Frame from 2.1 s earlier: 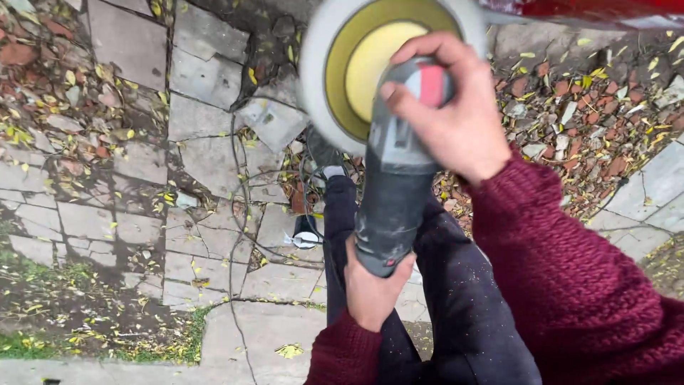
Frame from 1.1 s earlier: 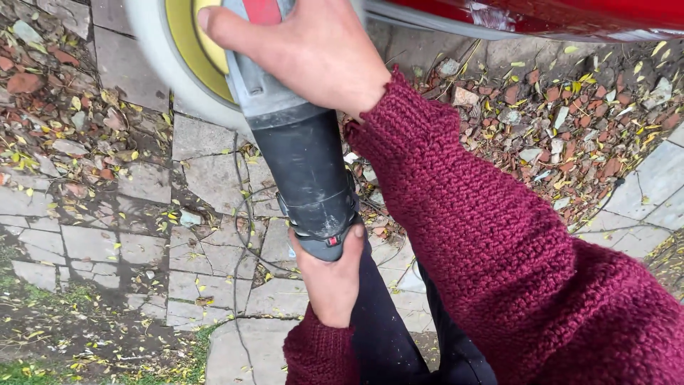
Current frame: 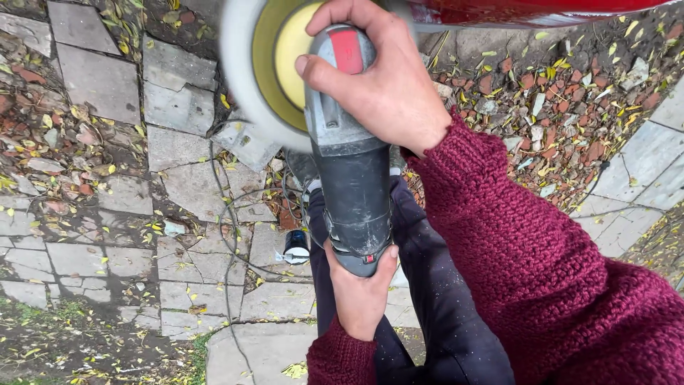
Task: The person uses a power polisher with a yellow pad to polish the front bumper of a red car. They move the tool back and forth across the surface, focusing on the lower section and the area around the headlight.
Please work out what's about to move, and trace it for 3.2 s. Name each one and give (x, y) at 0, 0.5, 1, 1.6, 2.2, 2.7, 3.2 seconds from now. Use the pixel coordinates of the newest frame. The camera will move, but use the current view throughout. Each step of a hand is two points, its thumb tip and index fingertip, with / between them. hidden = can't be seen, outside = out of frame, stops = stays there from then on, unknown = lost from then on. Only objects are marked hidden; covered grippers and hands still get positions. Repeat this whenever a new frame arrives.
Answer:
power polisher with yellow pad: (344, 126) (394, 136) (351, 121) (295, 122) (336, 126) (342, 118) (382, 137)
left hand: (394, 246)/(354, 224) (421, 254)/(382, 232) (421, 251)/(380, 228) (390, 240)/(346, 221) (405, 250)/(366, 228) (411, 241)/(370, 219) (420, 262)/(378, 235)
right hand: (304, 65)/(318, 33) (373, 78)/(386, 50) (293, 52)/(309, 19) (225, 67)/(230, 32) (278, 70)/(291, 37) (291, 48)/(306, 27) (354, 72)/(363, 50)

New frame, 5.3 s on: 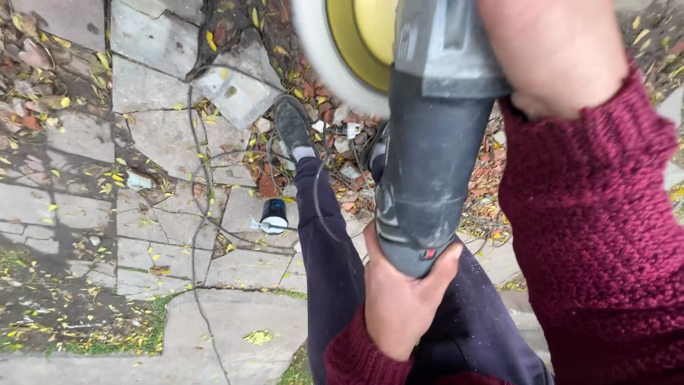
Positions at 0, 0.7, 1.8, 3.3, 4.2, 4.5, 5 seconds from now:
power polisher with yellow pad: (438, 91) (407, 117) (424, 117) (417, 118) (468, 148) (447, 145) (368, 129)
left hand: (458, 247)/(398, 211) (429, 241)/(376, 210) (461, 220)/(401, 208) (461, 213)/(397, 200) (510, 261)/(481, 230) (505, 252)/(490, 229) (459, 219)/(453, 218)
right hand: (451, 3)/outside (411, 43)/(436, 4) (447, 86)/(453, 46) (428, 72)/(433, 32) (438, 116)/(458, 69) (408, 113)/(424, 65) (301, 101)/(307, 40)

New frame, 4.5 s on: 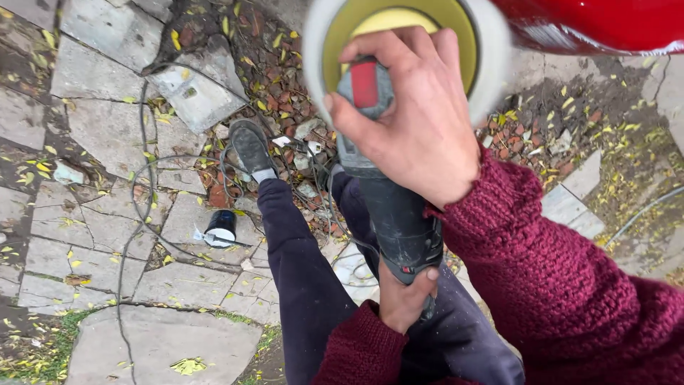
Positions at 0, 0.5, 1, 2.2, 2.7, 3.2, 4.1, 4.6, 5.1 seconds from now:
power polisher with yellow pad: (383, 150) (301, 117) (274, 104) (295, 83) (427, 150) (323, 105) (490, 203) (328, 109) (336, 91)
left hand: (436, 267)/(425, 245) (393, 228)/(389, 227) (321, 212)/(287, 184) (334, 185)/(298, 162) (393, 226)/(364, 191) (362, 193)/(317, 166) (365, 235)/(372, 190) (203, 173)/(201, 85) (206, 159)/(221, 74)
right hand: (339, 103)/(355, 56) (216, 59)/outside unknown

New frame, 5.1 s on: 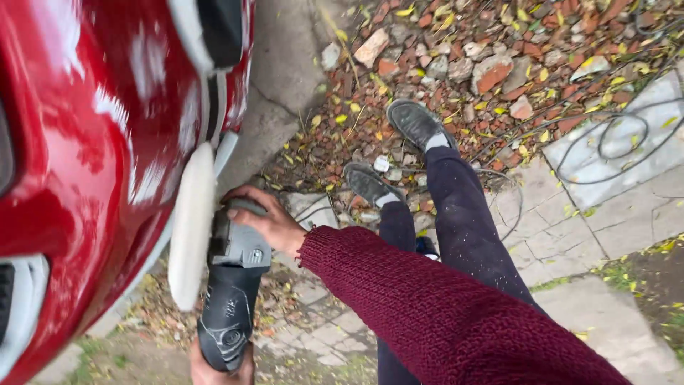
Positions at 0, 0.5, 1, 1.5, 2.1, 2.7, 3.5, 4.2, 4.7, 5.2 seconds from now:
power polisher with yellow pad: (229, 257) (261, 186) (230, 271) (261, 182) (258, 238) (236, 261) (264, 190) (216, 271) (241, 220) (214, 267)
left hand: (248, 342)/(196, 327) (313, 277)/(256, 269) (281, 342)/(226, 330) (334, 273)/(286, 259) (309, 318)/(260, 298) (264, 337)/(209, 314) (298, 285)/(241, 270) (243, 344)/(188, 321) (259, 314)/(200, 287) (238, 350)/(185, 327)
right hand: (232, 214)/(227, 197) (242, 131)/(239, 125) (217, 229)/(218, 209) (237, 129)/(241, 121) (239, 187)/(242, 175) (224, 219)/(229, 205) (243, 145)/(243, 139) (198, 239)/(202, 224) (230, 165)/(230, 160) (205, 230)/(205, 223)

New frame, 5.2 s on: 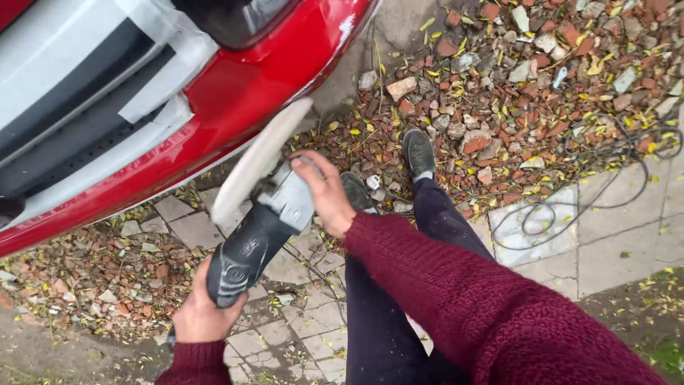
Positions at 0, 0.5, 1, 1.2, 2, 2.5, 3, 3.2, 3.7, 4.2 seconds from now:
power polisher with yellow pad: (269, 205) (335, 165) (234, 236) (272, 212) (308, 185) (234, 242) (362, 152) (400, 110) (293, 211) (290, 227)
left hand: (246, 296)/(206, 258) (315, 253)/(280, 218) (243, 315)/(206, 285) (267, 295)/(232, 262) (308, 267)/(272, 235) (274, 313)/(243, 291) (371, 243)/(332, 218) (402, 217)/(360, 189) (307, 292)/(268, 268) (328, 300)/(300, 286)
right hand: (297, 166)/(289, 162) (355, 121)/(350, 112) (239, 226)/(252, 187) (277, 199)/(289, 166) (313, 170)/(324, 141) (222, 245)/(234, 197) (376, 112)/(376, 85) (422, 55)/(413, 35) (307, 175)/(304, 159) (282, 197)/(284, 179)

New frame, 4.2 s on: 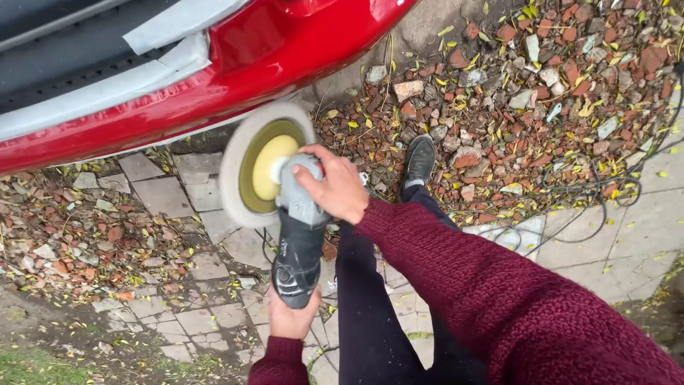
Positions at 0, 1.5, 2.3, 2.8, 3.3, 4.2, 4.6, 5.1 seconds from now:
power polisher with yellow pad: (294, 205) (370, 167) (537, 19) outside (397, 145) (488, 65) (408, 150) outside
left hand: (317, 288)/(288, 269) (357, 269)/(311, 230) (517, 170)/(467, 123) (522, 164)/(480, 118) (383, 276)/(331, 226) (471, 224)/(441, 191) (388, 287)/(340, 233) (561, 163)/(509, 124)
right hand: (298, 172)/(302, 154) (410, 116)/(398, 109) outside outside (460, 71)/(446, 64) outside (481, 63)/(467, 56) outside

